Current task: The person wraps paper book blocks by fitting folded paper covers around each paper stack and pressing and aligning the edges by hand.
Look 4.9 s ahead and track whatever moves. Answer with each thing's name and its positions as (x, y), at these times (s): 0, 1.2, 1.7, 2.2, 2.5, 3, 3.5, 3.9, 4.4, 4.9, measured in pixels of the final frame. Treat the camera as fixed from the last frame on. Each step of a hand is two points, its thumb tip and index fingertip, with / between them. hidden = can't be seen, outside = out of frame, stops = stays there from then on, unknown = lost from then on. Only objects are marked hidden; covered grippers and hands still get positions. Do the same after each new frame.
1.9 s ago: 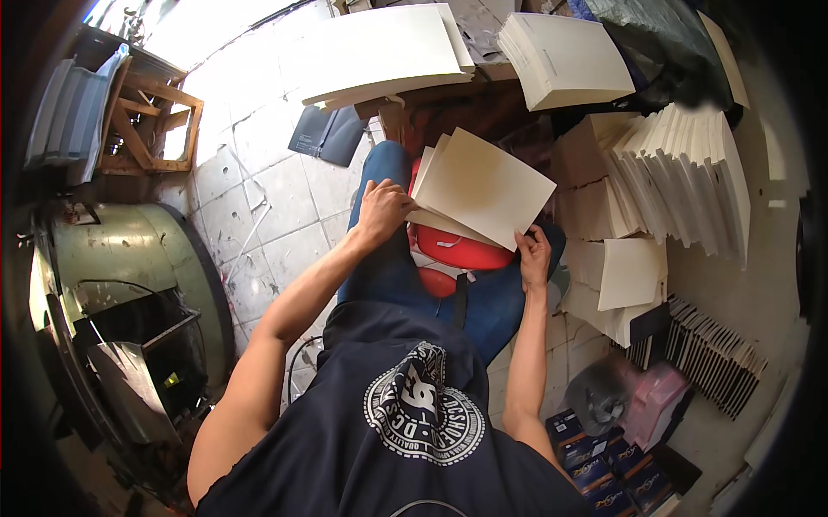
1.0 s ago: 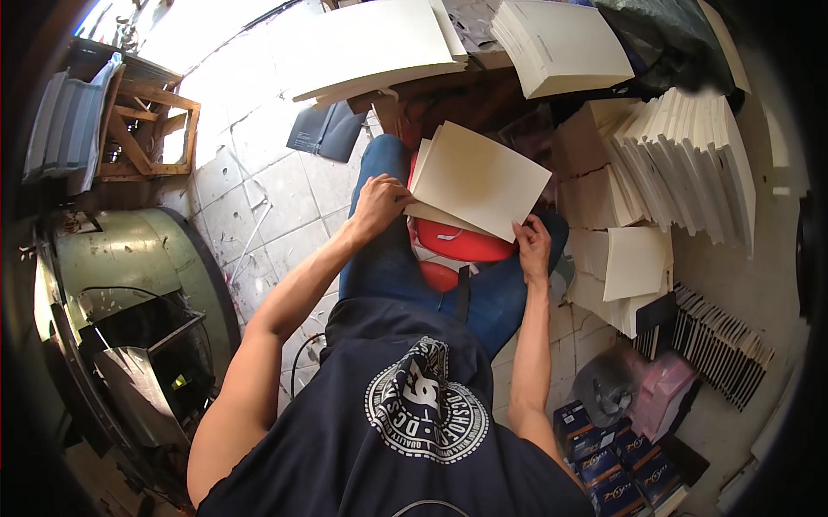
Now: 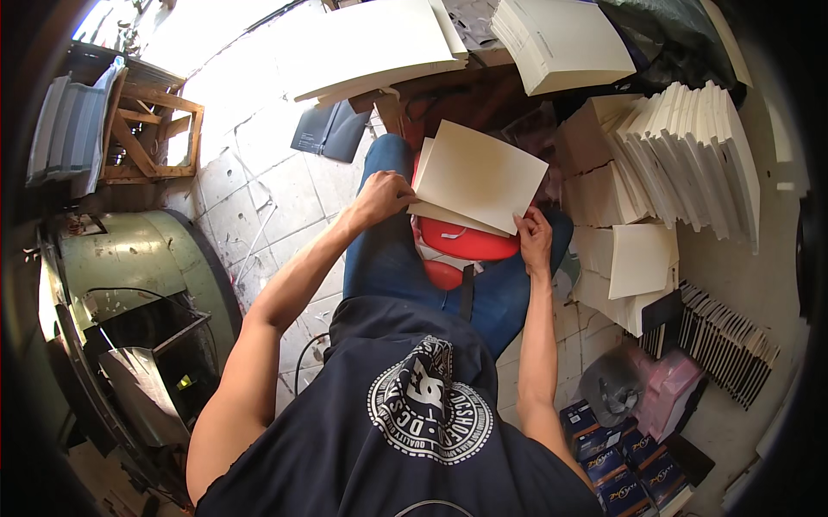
cream paper book block: (476, 181) (476, 181) (476, 181) (476, 181) (476, 181) (476, 181) (486, 176) (528, 160) (485, 170) (483, 172)
left hand: (414, 200)/(411, 197) (414, 207)/(416, 202) (415, 209)/(416, 199) (414, 210)/(416, 200) (415, 211)/(416, 202) (412, 209)/(415, 200) (436, 201)/(428, 181) (462, 191)/(462, 190) (446, 174)/(423, 165) (523, 252)/(522, 203)
right hand: (516, 214)/(516, 209) (517, 216)/(516, 212) (516, 214)/(520, 219) (513, 214)/(519, 221) (506, 218)/(528, 202) (460, 252)/(493, 220) (474, 214)/(501, 185) (521, 213)/(509, 200) (618, 245)/(643, 250) (616, 282)/(610, 287)

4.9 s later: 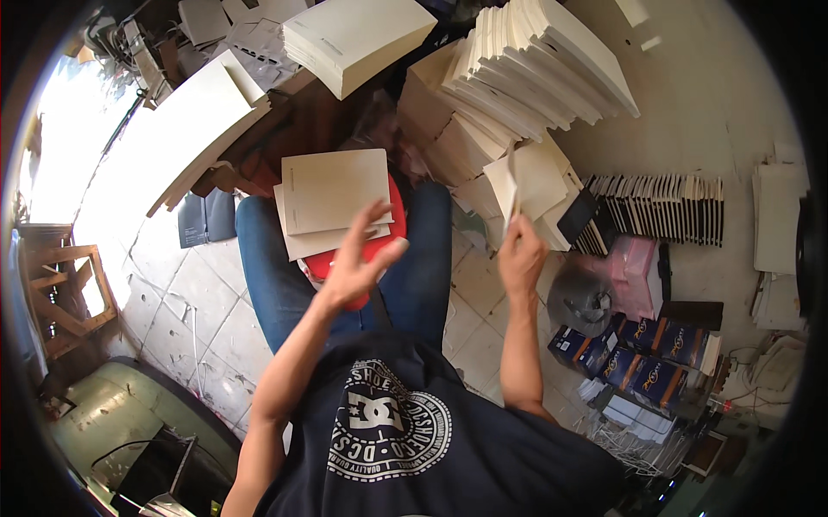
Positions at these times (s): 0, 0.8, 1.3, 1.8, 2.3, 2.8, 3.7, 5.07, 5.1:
folded cream paper cover: (505, 187) (326, 284) (361, 307) (465, 227) (382, 174) (335, 183) (336, 186) stops
thin white tape backing strip: hidden (318, 241) (350, 256) (335, 123) hidden hidden hidden hidden hidden
left hand: (396, 243)/(377, 199) (355, 260)/(352, 232) (392, 275)/(386, 250) (249, 81)/(245, 76) (281, 196)/(312, 190) (298, 190)/(284, 205) (298, 192)/(282, 208) (295, 205)/(287, 208) (295, 207)/(287, 209)
right hand: (508, 220)/(504, 227) (384, 244)/(380, 238) (403, 255)/(399, 252) (542, 288)/(537, 273) (446, 208)/(448, 198) (384, 199)/(392, 200) (383, 202)/(390, 201) (384, 219)/(398, 214) (385, 219)/(398, 214)

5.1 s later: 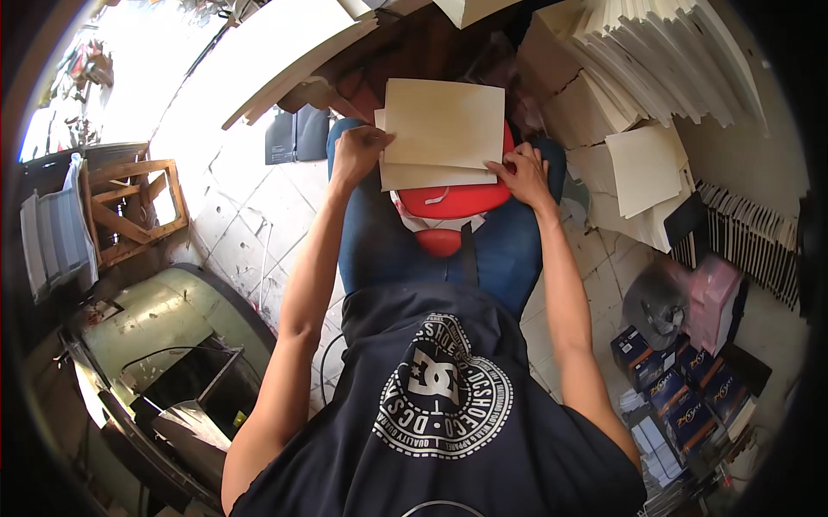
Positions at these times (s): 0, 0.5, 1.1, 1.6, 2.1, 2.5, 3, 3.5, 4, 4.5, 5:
cream paper book block: (440, 125) (440, 125) (440, 125) (440, 125) (440, 125) (439, 124) (437, 131) (421, 208) (351, 261) outside (275, 36)
folded cream paper cover: (444, 124) (443, 124) (443, 123) (440, 117) (439, 121) (439, 120) (439, 126) (423, 202) (367, 246) outside (276, 32)
left hand: (391, 136)/(382, 137) (389, 165)/(385, 157) (388, 164)/(387, 157) (384, 170)/(388, 165) (381, 170)/(387, 164) (385, 167)/(389, 162) (381, 162)/(375, 147) (376, 215)/(371, 193) (292, 267)/(279, 238) (175, 99)/(159, 94) (298, 65)/(257, 30)
right hand: (488, 166)/(503, 164) (488, 167)/(504, 162) (488, 166)/(504, 162) (405, 179)/(444, 123) (405, 196)/(423, 150) (473, 170)/(498, 144) (497, 147)/(501, 136) (492, 223)/(497, 194) (456, 264)/(467, 237) outside (389, 24)/(391, 10)

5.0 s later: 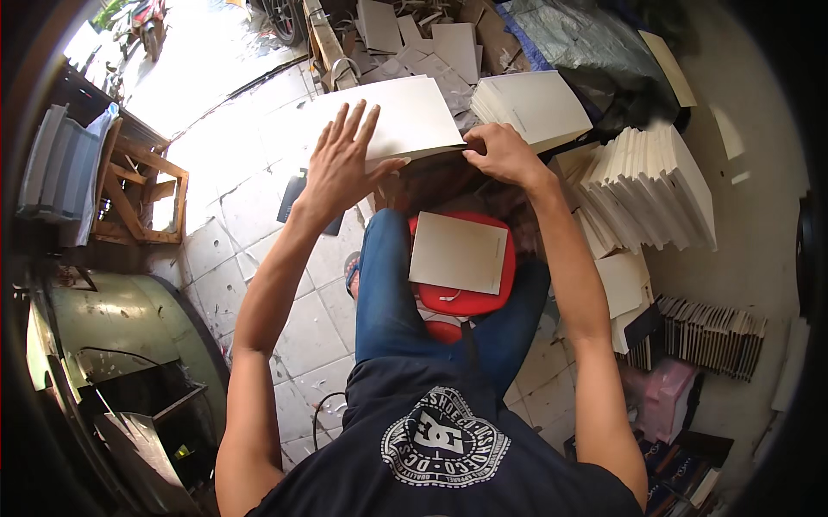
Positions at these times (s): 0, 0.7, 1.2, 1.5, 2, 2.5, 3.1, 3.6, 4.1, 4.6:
right hand: (468, 152)/(469, 139) (462, 149)/(465, 151) (468, 156)/(465, 155) (462, 151)/(462, 144) (460, 149)/(458, 149) (459, 150)/(461, 146) (456, 144)/(452, 146) (459, 139)/(453, 138) (465, 145)/(468, 137) (496, 238)/(501, 225)

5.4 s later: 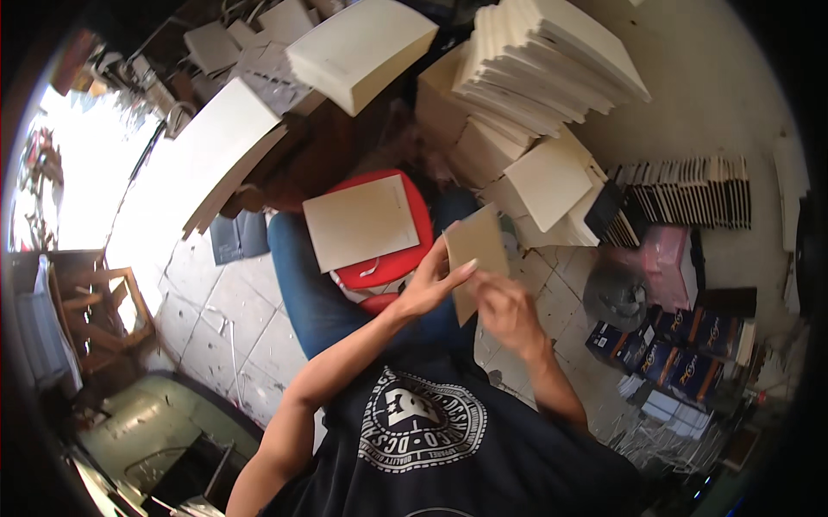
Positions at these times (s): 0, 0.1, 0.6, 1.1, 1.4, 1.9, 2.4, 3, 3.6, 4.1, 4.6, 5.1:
folded cream paper cover: (477, 258) (466, 270) (360, 297) (367, 312) (372, 313) (566, 189) (443, 169) (376, 194) (371, 198) (371, 201) stops
thin white tape backing strip: hidden hidden (349, 257) (346, 270) (349, 274) hidden hidden hidden hidden hidden hidden hidden
left hand: (458, 262)/(451, 227) (442, 253)/(447, 243) (332, 268)/(309, 245) (398, 272)/(395, 254) (407, 276)/(402, 266) (128, 98)/(99, 99) (342, 254)/(335, 216) (332, 250)/(324, 251) stops
right hand: (485, 287)/(483, 273) (471, 292)/(477, 267) (405, 260)/(398, 253) (408, 272)/(404, 263) (415, 270)/(411, 268) (612, 258)/(599, 246) (487, 216)/(489, 203) (423, 205)/(424, 198) (418, 208)/(418, 202) (417, 207)/(418, 202) (416, 208)/(421, 211) (415, 210)/(421, 208)

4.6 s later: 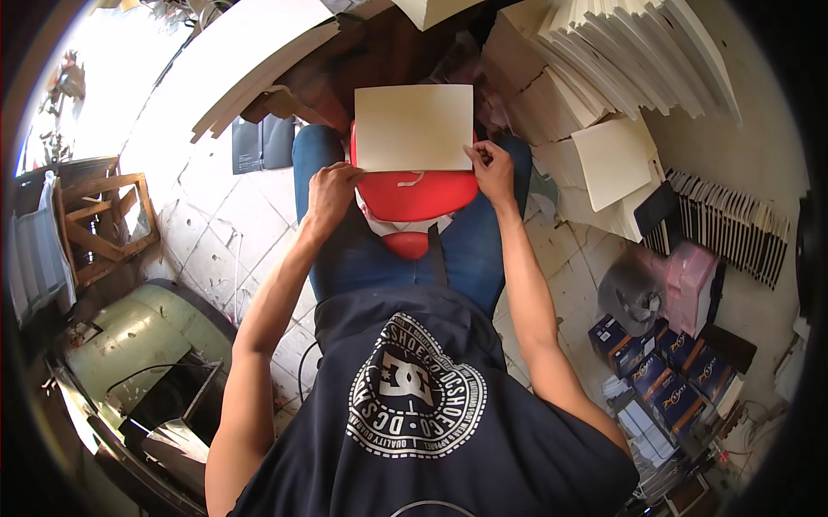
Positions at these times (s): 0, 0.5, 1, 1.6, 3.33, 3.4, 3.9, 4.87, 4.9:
cream paper book block: hidden hidden hidden (421, 123) (405, 133) stops
folded cream paper cover: (613, 162) (613, 162) (613, 162) (613, 162) (447, 225) (436, 225) (417, 245) (500, 99) (466, 100)
thin white tape backing strip: hidden hidden hidden hidden (450, 181) (439, 180) (394, 200) hidden hidden
left hand: (360, 173)/(361, 171) (360, 172)/(361, 170) (357, 174)/(360, 171) (364, 163)/(349, 145) (394, 187)/(404, 188) (381, 185)/(382, 179) (467, 218)/(473, 188) (324, 76)/(337, 61) (329, 107)/(354, 96)
right hand: (469, 148)/(474, 152) (468, 149)/(474, 149) (373, 208)/(391, 162) (443, 158)/(447, 133) (542, 193)/(553, 169) (521, 195)/(519, 174) (484, 206)/(476, 199) (568, 190)/(567, 173) (539, 171)/(536, 160)

